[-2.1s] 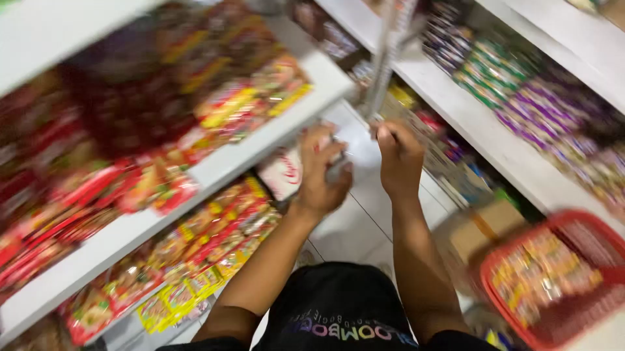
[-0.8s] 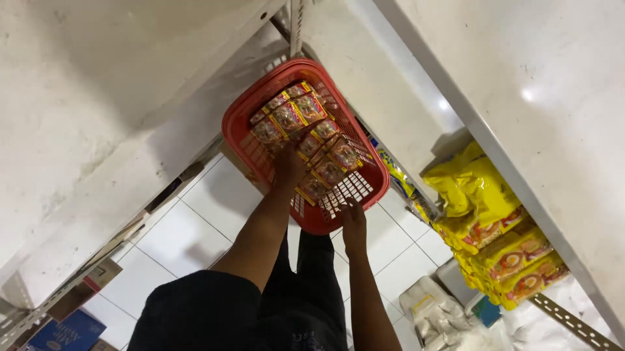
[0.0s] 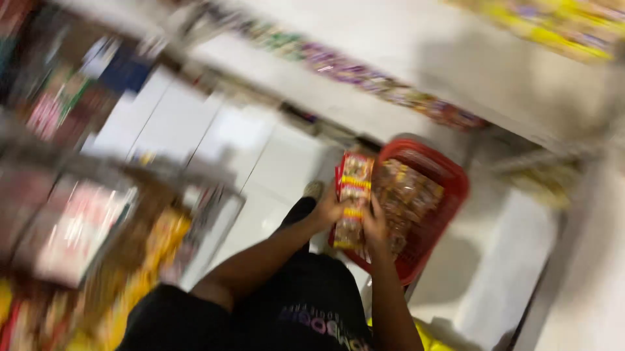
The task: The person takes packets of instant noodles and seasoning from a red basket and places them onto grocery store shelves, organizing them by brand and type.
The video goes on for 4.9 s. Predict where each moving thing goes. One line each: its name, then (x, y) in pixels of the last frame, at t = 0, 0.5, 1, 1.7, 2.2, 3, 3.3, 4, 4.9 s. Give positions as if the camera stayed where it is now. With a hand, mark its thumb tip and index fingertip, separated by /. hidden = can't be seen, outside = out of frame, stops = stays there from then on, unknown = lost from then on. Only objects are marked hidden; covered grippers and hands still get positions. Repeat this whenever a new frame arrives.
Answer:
strip of Sedaap seasoning sachets: (353, 200) (94, 220) outside outside outside outside outside outside outside
left hand: (351, 198)/(346, 174) (96, 229)/(55, 215) outside outside outside outside outside outside outside
right hand: (361, 201)/(364, 188) (101, 221)/(90, 191) outside outside outside outside outside outside outside

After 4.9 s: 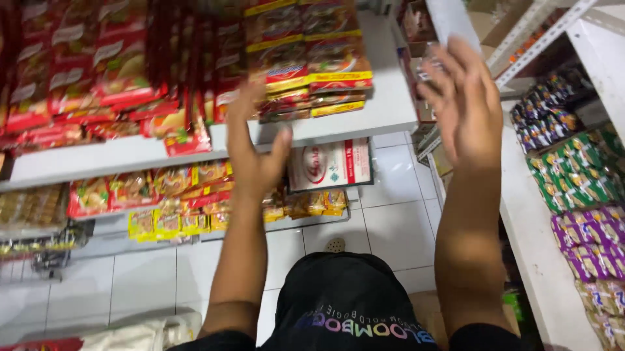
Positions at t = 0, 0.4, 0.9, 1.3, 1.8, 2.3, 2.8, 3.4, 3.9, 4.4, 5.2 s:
strip of Sedaap seasoning sachets: hidden hidden outside outside outside (536, 262) (370, 47) (355, 73) stops
left hand: (285, 128)/(260, 93) (463, 271)/(472, 267) outside outside outside (506, 283)/(511, 256) (411, 128)/(399, 88) (444, 167)/(447, 137) (474, 345)/(480, 342) outside outside
right hand: (478, 74)/(455, 47) (494, 276)/(478, 263) outside outside outside (551, 276)/(564, 260) (384, 34)/(376, 28) (429, 72)/(423, 62) outside outside outside

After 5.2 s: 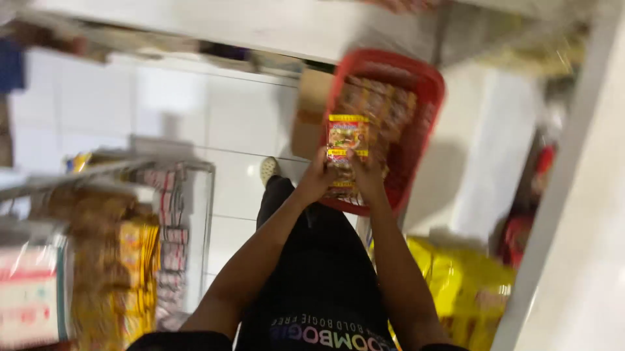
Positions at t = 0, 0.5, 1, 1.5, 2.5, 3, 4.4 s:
strip of Sedaap seasoning sachets: (348, 156) outside outside outside hidden hidden outside
strip of Sedaap seasoning sachets: hidden hidden hidden hidden (352, 162) (358, 165) outside
left hand: (335, 169)/(336, 145) (29, 276)/outside outside outside (329, 174)/(331, 168) (340, 155)/(338, 144) outside
right hand: (351, 153)/(356, 141) outside outside outside (369, 175)/(367, 172) (364, 177)/(368, 173) outside

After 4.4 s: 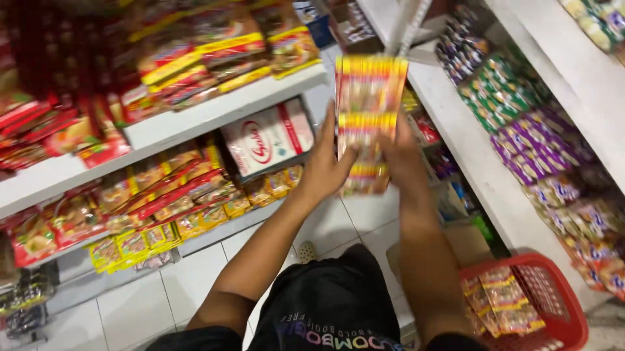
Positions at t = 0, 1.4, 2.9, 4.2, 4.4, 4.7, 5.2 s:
strip of Sedaap seasoning sachets: (367, 125) (264, 18) hidden hidden hidden hidden hidden
strip of Sedaap seasoning sachets: hidden hidden (469, 300) outside outside outside (272, 7)
left hand: (356, 147)/(329, 101) (388, 147)/(393, 134) (491, 287)/(495, 284) (343, 78)/(327, 33) (338, 63)/(322, 22) (337, 58)/(324, 27) (371, 92)/(371, 74)
right hand: (379, 134)/(384, 105) (401, 131)/(384, 129) (481, 337)/(466, 329) outside outside outside outside

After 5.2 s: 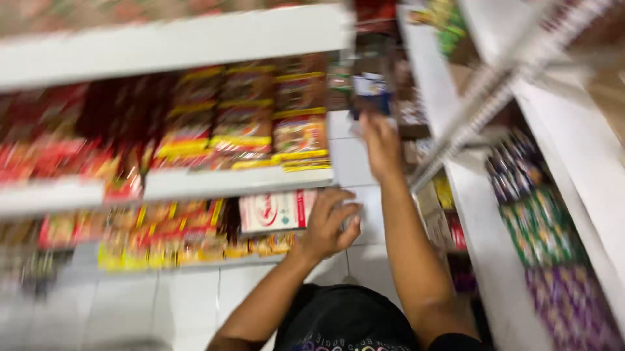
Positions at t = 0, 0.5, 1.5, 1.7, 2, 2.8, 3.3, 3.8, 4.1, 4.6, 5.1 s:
strip of Sedaap seasoning sachets: hidden hidden outside outside outside (319, 199) (295, 92) (298, 100) stops
left hand: (357, 215)/(357, 202) (371, 327)/(379, 325) outside outside outside (305, 237)/(283, 184) (301, 172)/(298, 138) (331, 204)/(326, 181) (352, 242)/(354, 215) outside outside
right hand: (364, 114)/(357, 110) outside/(410, 350) outside outside outside (337, 171)/(348, 147) (311, 56)/(309, 48) (344, 89)/(352, 63) (370, 230)/(370, 223) outside outside

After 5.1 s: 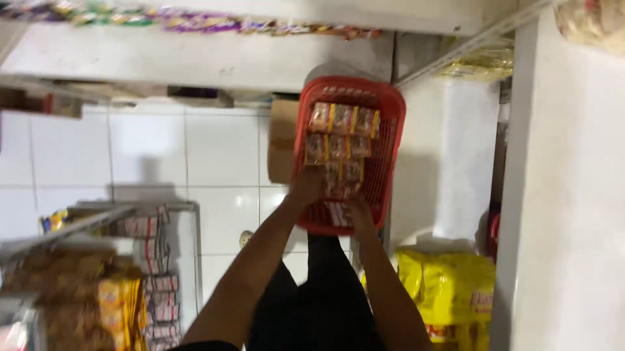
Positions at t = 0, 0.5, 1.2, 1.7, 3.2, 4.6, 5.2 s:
strip of Sedaap seasoning sachets: (337, 177) (338, 176) (315, 198) (255, 344) outside outside outside
left hand: (324, 182)/(324, 176) (322, 157)/(321, 157) (335, 209)/(333, 210) (202, 319)/(213, 288) unknown
right hand: (346, 194)/(345, 189) (340, 186)/(338, 189) (337, 187)/(326, 192) (258, 347)/(242, 307) (5, 314)/outside outside outside

